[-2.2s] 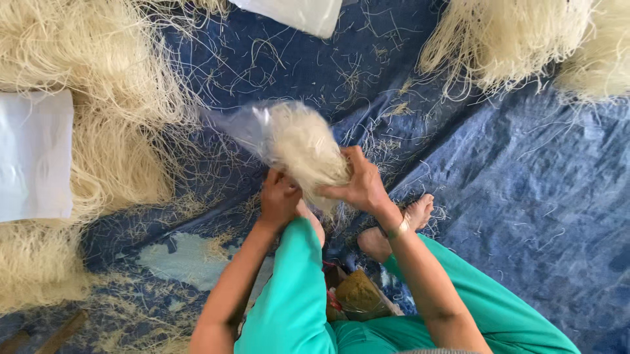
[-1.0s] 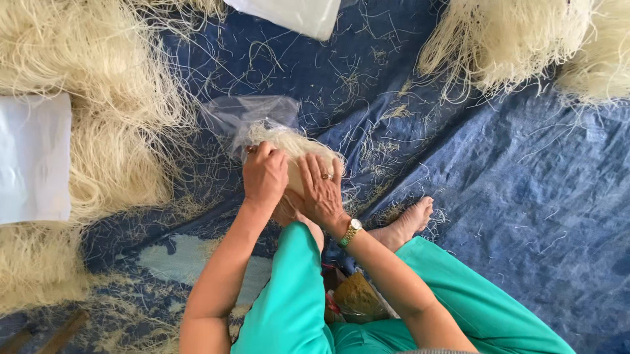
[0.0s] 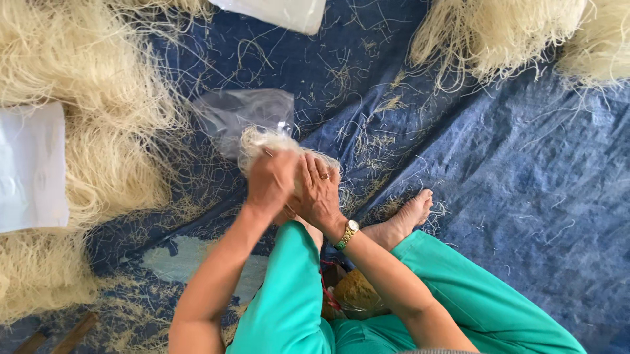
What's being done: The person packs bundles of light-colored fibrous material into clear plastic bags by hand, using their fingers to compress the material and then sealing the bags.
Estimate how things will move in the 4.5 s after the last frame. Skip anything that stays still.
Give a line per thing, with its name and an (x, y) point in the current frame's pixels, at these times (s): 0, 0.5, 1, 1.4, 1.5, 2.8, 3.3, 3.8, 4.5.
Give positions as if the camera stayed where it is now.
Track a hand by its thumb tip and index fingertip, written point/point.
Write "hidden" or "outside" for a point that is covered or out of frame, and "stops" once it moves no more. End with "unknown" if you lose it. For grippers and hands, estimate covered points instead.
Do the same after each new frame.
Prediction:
clear plastic bag: (258, 133) (267, 114) (256, 114) (251, 111) (258, 110) (261, 109) (257, 115) (256, 111) (253, 112)
bundle of pale dried noodles: (285, 157) (291, 147) (284, 145) (283, 149) (283, 141) (304, 155) (286, 158) (276, 152) (279, 153)
left hand: (294, 166)/(292, 172) (320, 193)/(323, 191) (317, 197)/(314, 197) (291, 197)/(265, 169) (284, 174)/(270, 158) (323, 153)/(301, 128) (306, 164)/(299, 144) (307, 145)/(308, 148) (308, 143)/(305, 150)
right hand: (297, 203)/(302, 162) (310, 172)/(328, 147) (309, 203)/(312, 145) (300, 204)/(299, 149) (301, 184)/(310, 144) (357, 159)/(371, 130) (307, 171)/(303, 166) (307, 147)/(313, 155) (316, 163)/(312, 150)

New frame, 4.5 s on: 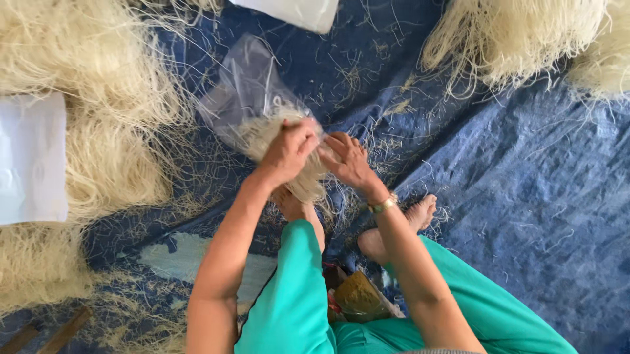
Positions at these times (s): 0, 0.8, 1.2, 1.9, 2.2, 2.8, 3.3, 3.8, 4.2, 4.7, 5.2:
clear plastic bag: (261, 110) (257, 119) (260, 102) (266, 99) (259, 99) (292, 196) (322, 225) (337, 247) (335, 240) (332, 241) (330, 232)
bundle of pale dried noodles: (285, 152) (285, 146) (283, 136) (280, 122) (276, 120) (310, 210) (322, 225) (337, 247) (335, 239) (331, 239) (330, 233)
left hand: (316, 144)/(312, 150) (305, 199)/(278, 175) (278, 184)/(269, 159) (290, 172)/(281, 164) (273, 158)/(273, 147) (311, 205)/(319, 183) (261, 218)/(264, 217) (295, 237)/(297, 234) (307, 239)/(301, 238) (297, 243)/(307, 210) (300, 249)/(315, 201)
right hand: (323, 165)/(319, 150) (323, 159)/(309, 148) (310, 195)/(295, 150) (299, 182)/(306, 143) (291, 173)/(290, 164) (335, 176)/(339, 171) (397, 232)/(393, 223) (376, 235)/(382, 233) (347, 246)/(371, 239) (352, 253)/(356, 257) (346, 235)/(338, 228)

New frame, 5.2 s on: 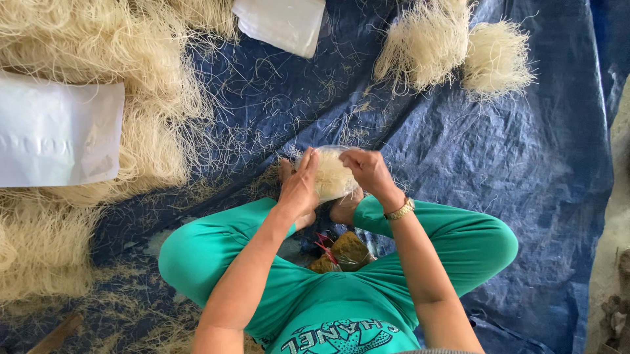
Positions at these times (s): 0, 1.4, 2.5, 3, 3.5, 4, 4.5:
clear plastic bag: (331, 173) (349, 174) (318, 159) (316, 163) (336, 160) (332, 159) (341, 166)
bundle of pale dried noodles: (331, 174) (349, 173) (316, 158) (313, 163) (334, 159) (332, 159) (342, 166)
left hand: (307, 197)/(316, 158) (310, 190)/(317, 153) (333, 179)/(334, 186) (334, 182)/(330, 180) (354, 189)/(355, 185) (345, 155)/(346, 155) (317, 183)/(314, 180)
right hand: (344, 165)/(337, 163) (390, 178)/(411, 195) (348, 171)/(359, 176) (341, 173)/(344, 172) (365, 158)/(369, 150) (367, 161)/(367, 152) (377, 160)/(379, 158)

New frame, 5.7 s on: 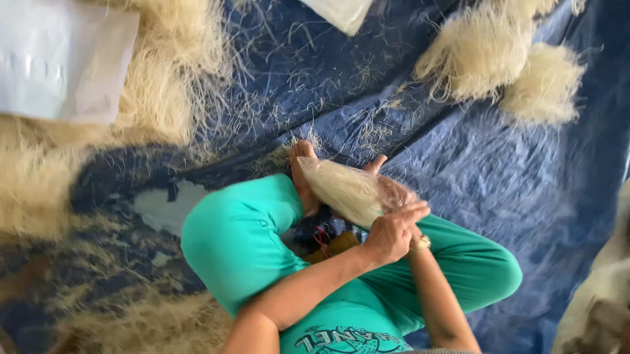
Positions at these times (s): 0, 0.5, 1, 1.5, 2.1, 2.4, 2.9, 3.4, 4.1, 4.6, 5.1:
clear plastic bag: (354, 194) (359, 184) (362, 185) (362, 186) (362, 177) (363, 179) (360, 180) (366, 168) (357, 161) (348, 170) (349, 182)
bundle of pale dried noodles: (346, 192) (346, 178) (355, 182) (356, 183) (351, 173) (355, 176) (355, 174) (355, 159) (345, 158) (336, 166) (340, 181)
left hand: (407, 231)/(432, 216) (388, 184)/(391, 193) (362, 184)/(340, 161) (366, 179)/(340, 159) (405, 224)/(398, 197) (410, 211)/(408, 213) (409, 221)/(402, 223) (360, 194)/(352, 185) (401, 208)/(392, 181) (398, 203)/(392, 204) (414, 208)/(406, 214)
right hand: (373, 192)/(371, 178) (391, 188)/(395, 182) (370, 172)/(369, 166) (361, 223)/(374, 175) (366, 205)/(369, 176) (406, 209)/(404, 188) (350, 195)/(364, 165) (368, 186)/(373, 168) (371, 190)/(382, 169) (353, 186)/(362, 171) (367, 200)/(370, 195)

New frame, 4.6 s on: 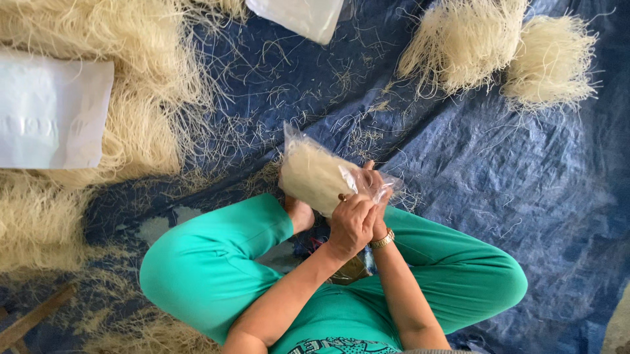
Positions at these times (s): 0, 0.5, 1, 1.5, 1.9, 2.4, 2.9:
clear plastic bag: (330, 179) (336, 190) (346, 196) (350, 201) (349, 206) (344, 205) (341, 208)
bundle of pale dried noodles: (317, 177) (326, 191) (337, 195) (341, 200) (344, 205) (336, 202) (336, 205)
left hand: (380, 209)/(375, 211) (398, 213)/(392, 220) (306, 154)/(298, 153) (336, 189)/(314, 162) (347, 185)/(328, 172) (395, 243)/(389, 242) (397, 245)/(382, 246)
right hand: (341, 194)/(349, 177) (361, 206)/(364, 200) (373, 203)/(379, 198) (369, 205)/(374, 204) (372, 215)/(370, 214) (375, 223)/(377, 211) (366, 246)/(369, 218)

